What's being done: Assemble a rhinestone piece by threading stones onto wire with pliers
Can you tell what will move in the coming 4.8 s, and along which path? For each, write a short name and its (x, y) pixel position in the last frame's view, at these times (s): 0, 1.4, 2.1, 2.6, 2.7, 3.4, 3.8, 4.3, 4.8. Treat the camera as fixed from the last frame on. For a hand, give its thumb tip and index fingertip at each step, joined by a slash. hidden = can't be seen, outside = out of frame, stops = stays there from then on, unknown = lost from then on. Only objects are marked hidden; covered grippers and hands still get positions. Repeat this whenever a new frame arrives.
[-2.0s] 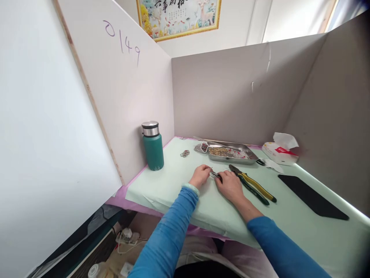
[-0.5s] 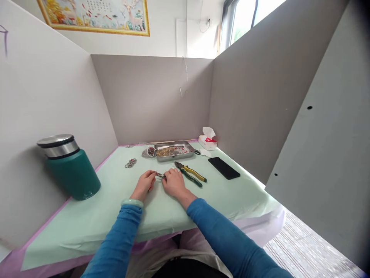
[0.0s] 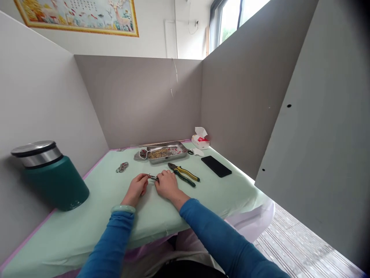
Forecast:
small black-handled pliers: (156, 178) (153, 178) (151, 181) (156, 183) (156, 183) (156, 183) (156, 183) (155, 181) (165, 165)
right hand: (156, 181)/(158, 179) (154, 181)/(156, 179) (151, 182)/(154, 180) (198, 160)/(202, 156) (206, 162)/(214, 157) (208, 166)/(214, 159) (187, 164)/(191, 160) (154, 184)/(155, 181) (164, 167)/(160, 163)

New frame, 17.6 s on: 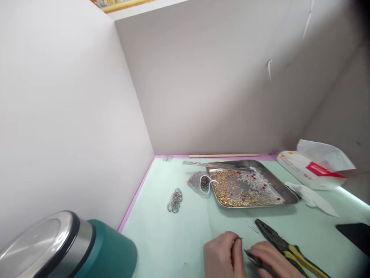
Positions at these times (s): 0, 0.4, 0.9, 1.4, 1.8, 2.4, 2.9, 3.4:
small black-handled pliers: hidden (262, 266) (249, 240) (244, 236) (247, 238) stops
wire piece with red stone: (240, 239) (234, 230) (233, 223) (230, 224) (233, 228) (236, 231) (237, 232) (234, 231)
left hand: (236, 239)/(244, 247) (230, 229)/(236, 236) (233, 220)/(235, 225) (232, 224)/(233, 231) (234, 228)/(234, 242) (237, 230)/(240, 242) (235, 230)/(240, 241) (232, 232)/(236, 240)

